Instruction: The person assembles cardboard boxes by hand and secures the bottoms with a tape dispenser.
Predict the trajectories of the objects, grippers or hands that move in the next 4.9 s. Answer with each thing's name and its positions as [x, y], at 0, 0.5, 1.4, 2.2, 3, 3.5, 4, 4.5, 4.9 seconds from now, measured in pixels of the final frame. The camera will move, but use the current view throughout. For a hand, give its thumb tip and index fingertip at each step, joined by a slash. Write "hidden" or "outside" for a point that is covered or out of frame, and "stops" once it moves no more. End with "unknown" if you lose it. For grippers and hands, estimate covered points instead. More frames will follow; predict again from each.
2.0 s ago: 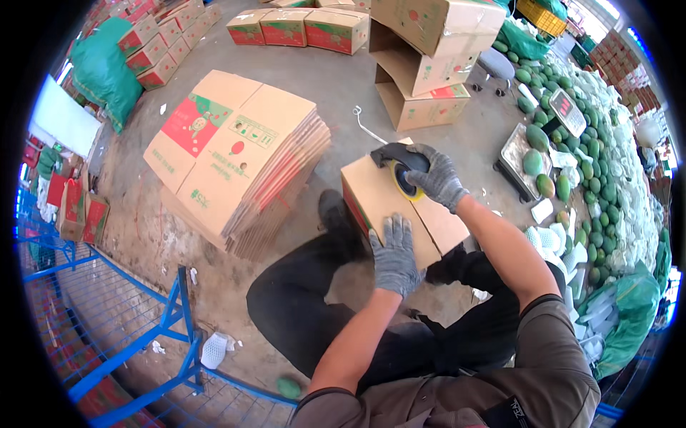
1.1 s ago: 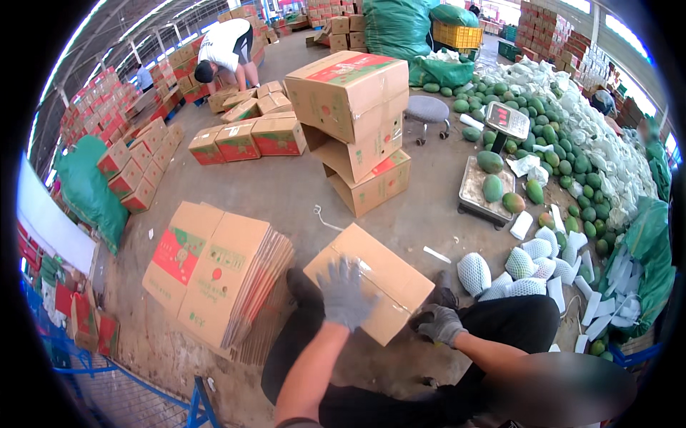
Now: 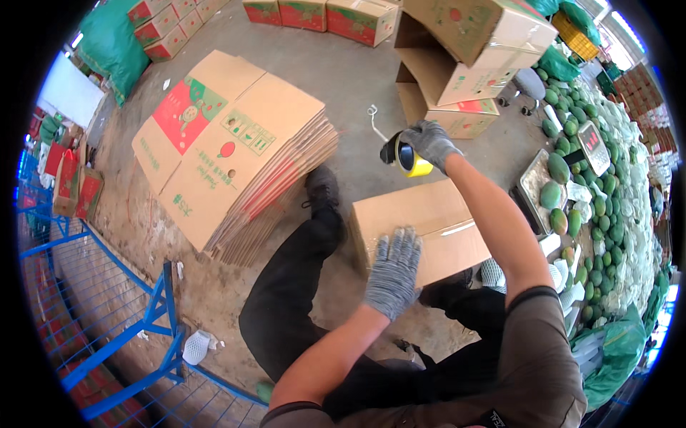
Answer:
black tape dispenser with yellow roll: [406, 155] [468, 183] [432, 294] [586, 166] [510, 394] [570, 284] [186, 104] [190, 122] [343, 275]
printed cardboard fruit box: [420, 235] [431, 232] [382, 210] [459, 8] [556, 371] stops
printed cardboard fruit box: [225, 141] [225, 141] [225, 141] [225, 141] [225, 141] [225, 141] [202, 138] [199, 145] [203, 142]
left hand: [419, 287]/[414, 239] [426, 282]/[422, 237] [370, 216]/[354, 200] unknown
right hand: [403, 141]/[411, 135] [468, 168]/[463, 165] [442, 282]/[446, 278] [601, 155]/[592, 139] [516, 402]/[516, 401] [580, 334]/[595, 251] [182, 110]/[194, 76] [190, 119]/[197, 103] [354, 303]/[355, 266]

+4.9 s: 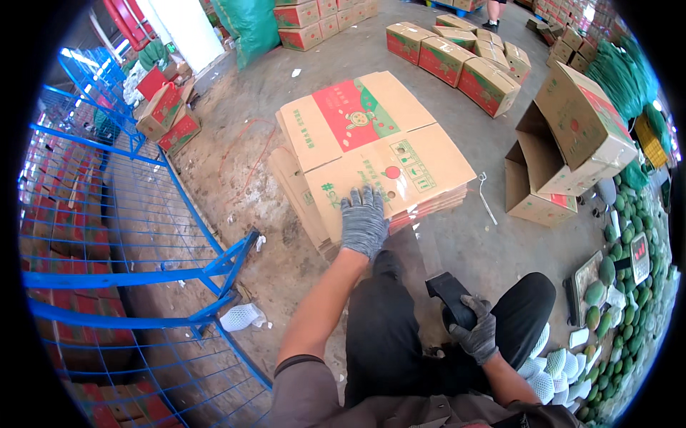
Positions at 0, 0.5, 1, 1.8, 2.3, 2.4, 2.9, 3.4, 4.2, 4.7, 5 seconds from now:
black tape dispenser with yellow roll: [454, 302] [460, 174] [368, 116] [471, 289] [491, 302] [494, 304] [508, 312] [492, 296] [547, 271] [558, 212] [513, 210]
printed cardboard fruit box: [373, 150] [395, 97] [380, 156] [448, 213] [520, 290] [521, 301] [470, 299] [454, 288] [472, 295] [457, 285] [455, 276]
left hand: [387, 216]/[376, 189] outside [382, 238]/[378, 195] [456, 297]/[460, 265] [442, 384]/[464, 364] [444, 380]/[467, 357] [504, 318]/[496, 280] [482, 304]/[472, 268] [450, 382]/[433, 360] [464, 336]/[458, 314] [462, 325]/[463, 309]
right hand: [454, 326]/[466, 297] [460, 231]/[490, 187] [362, 123]/[369, 108] [460, 293]/[481, 272] [495, 329]/[502, 317] [498, 334]/[503, 322] [509, 299]/[513, 288] [484, 287]/[489, 275] [541, 272]/[545, 266] [541, 222]/[558, 209] [501, 213]/[517, 205]

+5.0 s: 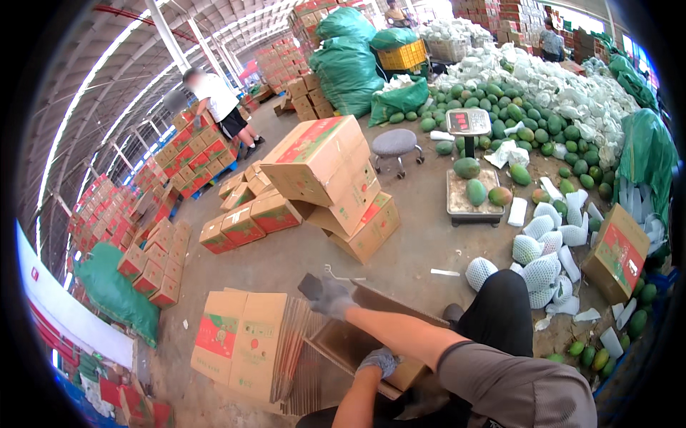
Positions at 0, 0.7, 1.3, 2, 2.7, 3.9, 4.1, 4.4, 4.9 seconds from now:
black tape dispenser with yellow roll: [314, 288] [366, 295] [388, 319] [397, 309] [384, 333] [412, 334] [349, 319] [322, 322] [340, 320]
printed cardboard fruit box: [370, 340] [375, 345] [372, 340] [379, 332] [373, 348] [382, 350] [381, 352] [384, 349] [382, 355]
left hand: [401, 358]/[394, 349] [400, 352]/[365, 325] [389, 352]/[374, 329] [359, 301]/[345, 284] [343, 320]/[327, 316] [384, 324]/[359, 310] [398, 329]/[378, 311] [405, 331]/[379, 312] [403, 334]/[375, 314]
right hand: [307, 301]/[315, 281] [382, 311]/[392, 294] [384, 342]/[401, 326] [395, 330]/[404, 317] [395, 360]/[407, 331] [419, 357]/[429, 326] [358, 336]/[363, 305] [307, 322]/[308, 313] [327, 317]/[323, 307]

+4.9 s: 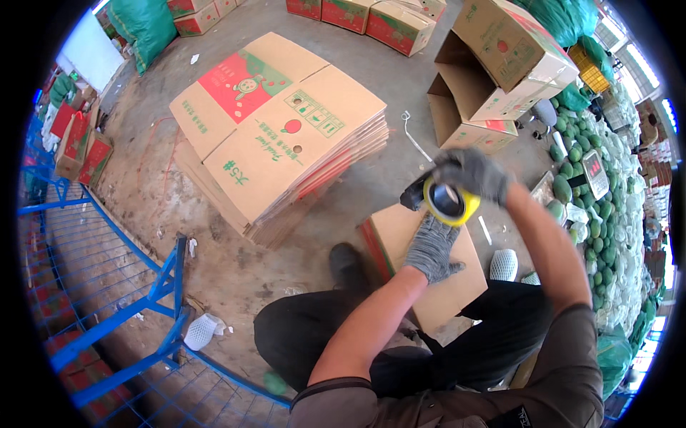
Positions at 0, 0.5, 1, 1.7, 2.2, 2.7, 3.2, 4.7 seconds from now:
black tape dispenser with yellow roll: [442, 197] [450, 233] [455, 309] [520, 199] [446, 185] [507, 330] [472, 303] [562, 254]
printed cardboard fruit box: [423, 262] [428, 252] [441, 250] [458, 237] [447, 243] [459, 237] [469, 238] [606, 262]
left hand: [464, 266]/[459, 220] [439, 321]/[430, 281] [444, 319]/[435, 277] [439, 251]/[394, 227] [456, 287]/[459, 244] [454, 283]/[456, 235] [445, 232]/[432, 195] [384, 238]/[381, 198]
right hand: [436, 182]/[433, 163] [453, 249]/[463, 223] [449, 320]/[456, 304] [516, 198]/[529, 181] [435, 171]/[438, 174] [512, 323]/[515, 305] [470, 293]/[482, 290] [575, 271]/[575, 234]

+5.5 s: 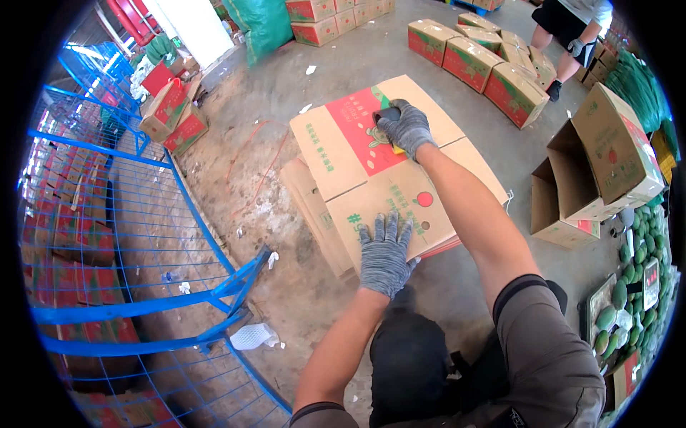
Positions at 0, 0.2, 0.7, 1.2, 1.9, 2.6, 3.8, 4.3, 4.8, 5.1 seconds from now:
black tape dispenser with yellow roll: [389, 124] [401, 148] [494, 328] [405, 165] [475, 341] hidden [558, 312] [572, 282] [540, 252] [535, 290]
printed cardboard fruit box: [391, 171] [391, 174] [448, 169] [411, 196] [402, 224] [572, 357] [546, 354] [531, 356] [513, 349] [523, 348]
left hand: [417, 259]/[405, 221] [415, 260]/[403, 224] [411, 220]/[400, 202] [331, 76]/[319, 54] [401, 295]/[398, 267] outside/[519, 399] [507, 375]/[517, 360] [494, 392]/[478, 375] [484, 368]/[483, 351] [493, 360]/[502, 319]
right hand: [381, 118]/[391, 102] [395, 149]/[401, 135] [490, 364]/[511, 332] [406, 189]/[412, 152] [472, 363]/[486, 329] [543, 363]/[554, 340] [555, 298]/[559, 291] [566, 277]/[574, 269] [524, 276]/[550, 254] [519, 316]/[534, 307]

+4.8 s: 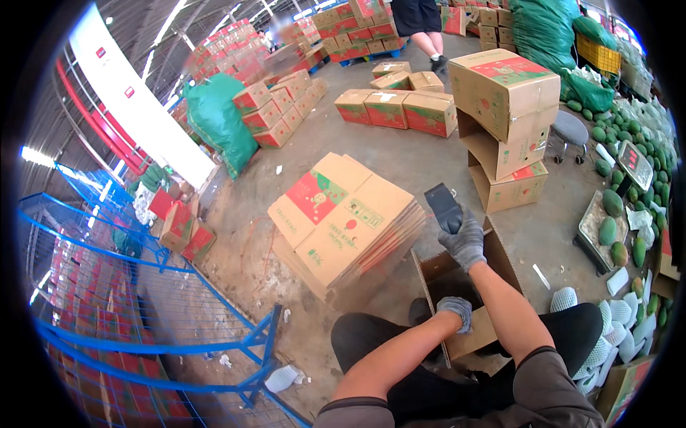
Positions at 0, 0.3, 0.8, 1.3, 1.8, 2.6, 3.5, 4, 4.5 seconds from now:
black tape dispenser with yellow roll: [445, 210] [476, 243] [530, 266] [494, 282] [510, 285] [444, 224] [464, 257] [510, 373] [500, 331]
printed cardboard fruit box: [468, 294] [477, 288] [464, 290] [453, 293] [468, 286] [467, 296] [469, 289] [470, 291] [473, 280]
left hand: [467, 328]/[461, 315] [469, 317]/[460, 279] [465, 313]/[453, 276] [435, 264]/[426, 237] [475, 241]/[465, 223] [501, 300]/[496, 266] [491, 341]/[491, 301] [476, 346]/[463, 309] [458, 256]/[435, 233]
right hand: [440, 233]/[458, 206] [472, 270]/[486, 257] [529, 277]/[536, 271] [479, 304]/[499, 295] [510, 302]/[519, 290] [442, 220]/[456, 203] [464, 262]/[472, 242] [510, 392]/[519, 369] [492, 333]/[522, 292]

